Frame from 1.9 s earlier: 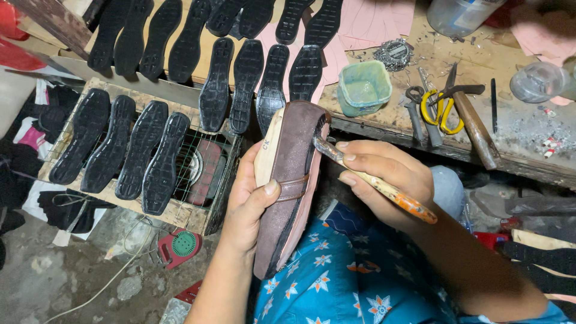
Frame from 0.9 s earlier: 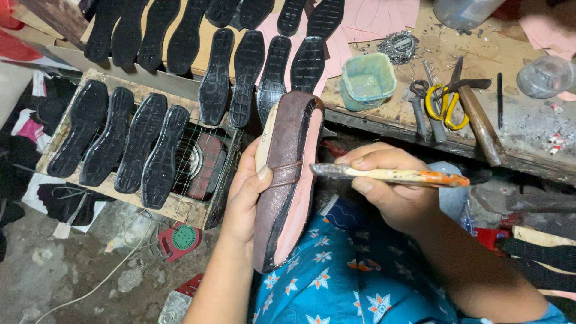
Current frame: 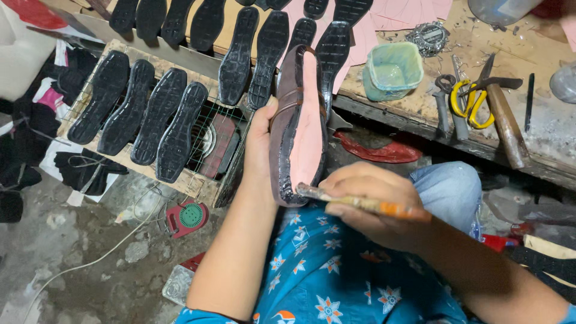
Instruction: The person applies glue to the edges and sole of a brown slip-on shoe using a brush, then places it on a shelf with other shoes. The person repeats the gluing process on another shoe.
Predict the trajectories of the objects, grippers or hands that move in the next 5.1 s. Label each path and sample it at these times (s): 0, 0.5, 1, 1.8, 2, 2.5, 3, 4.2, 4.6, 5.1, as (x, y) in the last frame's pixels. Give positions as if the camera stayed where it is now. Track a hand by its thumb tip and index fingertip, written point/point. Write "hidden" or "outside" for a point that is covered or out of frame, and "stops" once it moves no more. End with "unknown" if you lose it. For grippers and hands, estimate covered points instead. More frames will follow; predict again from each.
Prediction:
brown slip-on shoe on a last: (298, 126) (304, 172) (310, 183) (312, 177) (310, 172) (310, 169) (315, 174) (314, 174) (330, 187) (324, 161)
glue brush with orange-tipped wooden handle: (363, 202) (403, 199) (398, 240) (513, 177) (491, 153) (470, 156) (463, 162) (458, 151) (443, 145) (442, 149)
left hand: (274, 98)/(305, 97) (283, 141)/(315, 128) (291, 153)/(325, 138) (285, 150)/(328, 143) (309, 160)/(341, 147) (307, 167)/(335, 165) (314, 175)/(337, 179) (310, 175)/(332, 181) (314, 180)/(343, 187) (284, 143)/(312, 132)
right hand: (334, 212)/(335, 195) (376, 198)/(376, 187) (368, 233)/(373, 226) (500, 183)/(506, 157) (466, 172)/(497, 140) (436, 172)/(475, 143) (433, 178)/(466, 149) (423, 175)/(462, 140) (403, 196)/(451, 130) (388, 185)/(450, 131)

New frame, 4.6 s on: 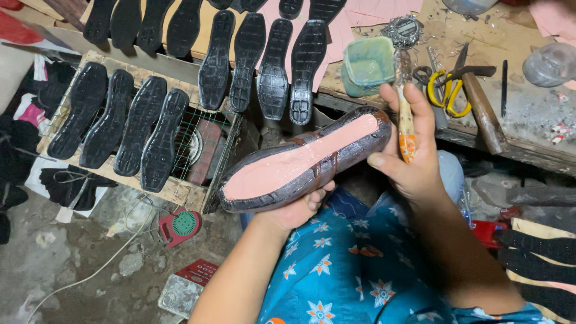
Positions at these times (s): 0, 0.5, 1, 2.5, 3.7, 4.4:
brown slip-on shoe on a last: (306, 161) (297, 136) (274, 133) (281, 143) (279, 148) (312, 160)
glue brush with orange-tipped wooden handle: (405, 107) (406, 113) (406, 123) (410, 117) (396, 75) (441, 120)
left hand: (292, 158)/(320, 162) (257, 121)/(284, 109) (228, 138)/(257, 106) (259, 148)/(278, 115) (260, 160)/(273, 117) (309, 190)/(310, 122)
right hand: (373, 160)/(411, 93) (360, 153)/(412, 94) (386, 212)/(421, 101) (393, 122)/(394, 105) (389, 77)/(389, 73) (400, 126)/(411, 101)

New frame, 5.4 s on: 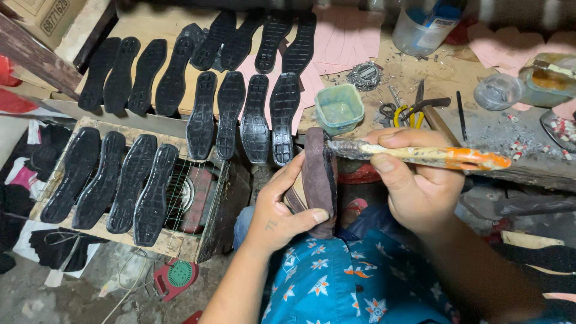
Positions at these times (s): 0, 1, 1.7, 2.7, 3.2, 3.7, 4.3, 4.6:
brown slip-on shoe on a last: (317, 183) (310, 185) (311, 187) (310, 186) (309, 185) (308, 184) (308, 181) (302, 186)
glue brush with orange-tipped wooden handle: (418, 155) (399, 174) (399, 173) (402, 180) (392, 179) (392, 181) (388, 170) (391, 151)
left hand: (324, 217)/(306, 154) (319, 214)/(299, 153) (321, 215)/(301, 156) (316, 209)/(301, 156) (315, 208)/(299, 155) (312, 203)/(298, 154) (306, 193)/(298, 146) (276, 160)/(291, 133)
right hand: (380, 159)/(392, 145) (362, 174)/(369, 158) (365, 171)/(374, 156) (366, 180)/(374, 166) (361, 179)/(367, 164) (359, 183)/(364, 171) (358, 176)/(362, 163) (358, 161)/(366, 142)

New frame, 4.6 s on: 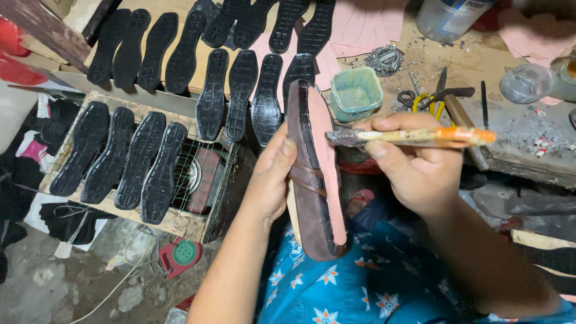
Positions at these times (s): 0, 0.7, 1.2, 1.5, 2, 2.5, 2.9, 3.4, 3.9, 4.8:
brown slip-on shoe on a last: (313, 171) (317, 175) (317, 174) (315, 173) (313, 171) (309, 169) (305, 166) (298, 162) (303, 166) (304, 168)
glue brush with orange-tipped wooden handle: (410, 138) (386, 161) (386, 174) (386, 181) (394, 180) (381, 191) (377, 198) (363, 204) (388, 168) (379, 190)
left hand: (289, 142)/(305, 116) (305, 153)/(309, 118) (300, 150)/(307, 119) (298, 148)/(305, 121) (288, 145)/(303, 121) (281, 139)/(300, 123) (274, 136)/(297, 126) (273, 133)/(283, 113) (276, 137)/(289, 117) (279, 137)/(295, 122)
right hand: (375, 147)/(385, 127) (356, 159)/(361, 146) (358, 172)/(360, 160) (356, 181)/(358, 168) (360, 185)/(362, 173) (348, 193)/(352, 181) (344, 199)/(351, 188) (337, 204)/(340, 189) (359, 177)/(368, 158) (351, 191)/(357, 178)

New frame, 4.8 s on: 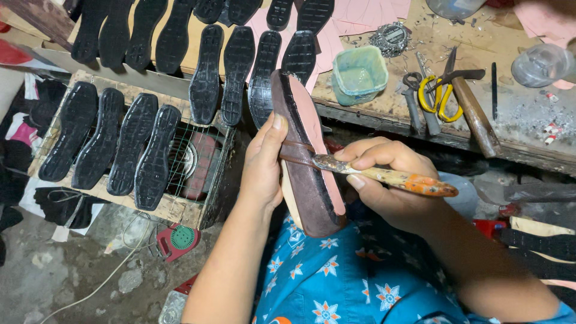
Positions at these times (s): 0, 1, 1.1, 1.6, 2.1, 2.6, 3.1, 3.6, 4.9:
brown slip-on shoe on a last: (305, 153) (301, 142) (302, 140) (296, 144) (280, 194) (258, 202) (255, 202) (258, 192) (317, 85)
glue brush with orange-tipped wooden handle: (384, 176) (381, 195) (385, 199) (439, 180) (416, 87) (369, 59) (404, 53) (425, 80) (403, 156)
left hand: (279, 119)/(295, 103) (271, 110)/(296, 104) (270, 110)/(295, 105) (257, 111)/(290, 103) (255, 166)/(285, 162) (199, 204)/(236, 191) (246, 240)/(219, 211) (258, 234)/(223, 196) (315, 155)/(308, 128)
right hand: (354, 177)/(361, 164) (348, 196)/(356, 183) (350, 201)/(356, 188) (398, 188)/(403, 168) (398, 92)/(403, 79) (359, 69)/(364, 57) (394, 51)/(395, 56) (427, 73)/(414, 80) (362, 144)/(375, 126)

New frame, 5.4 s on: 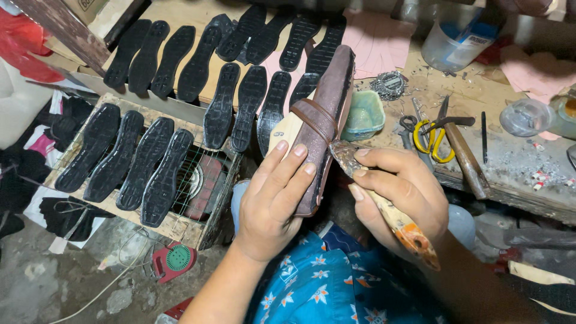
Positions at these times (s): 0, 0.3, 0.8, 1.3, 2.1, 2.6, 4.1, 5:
glue brush with orange-tipped wooden handle: (385, 205) (366, 206) (375, 210) (399, 194) (394, 208) (402, 194) (383, 212) (364, 238)
left hand: (312, 190)/(312, 165) (312, 191)/(313, 160) (311, 190)/(312, 158) (309, 190)/(311, 164) (309, 192)/(312, 166) (309, 190)/(314, 167) (313, 186)/(300, 160) (306, 185)/(292, 153)
right hand: (355, 190)/(363, 174) (345, 192)/(350, 176) (351, 194)/(360, 179) (363, 181)/(374, 168) (358, 193)/(369, 179) (364, 182)/(376, 168) (347, 204)/(355, 186) (331, 234)/(335, 211)

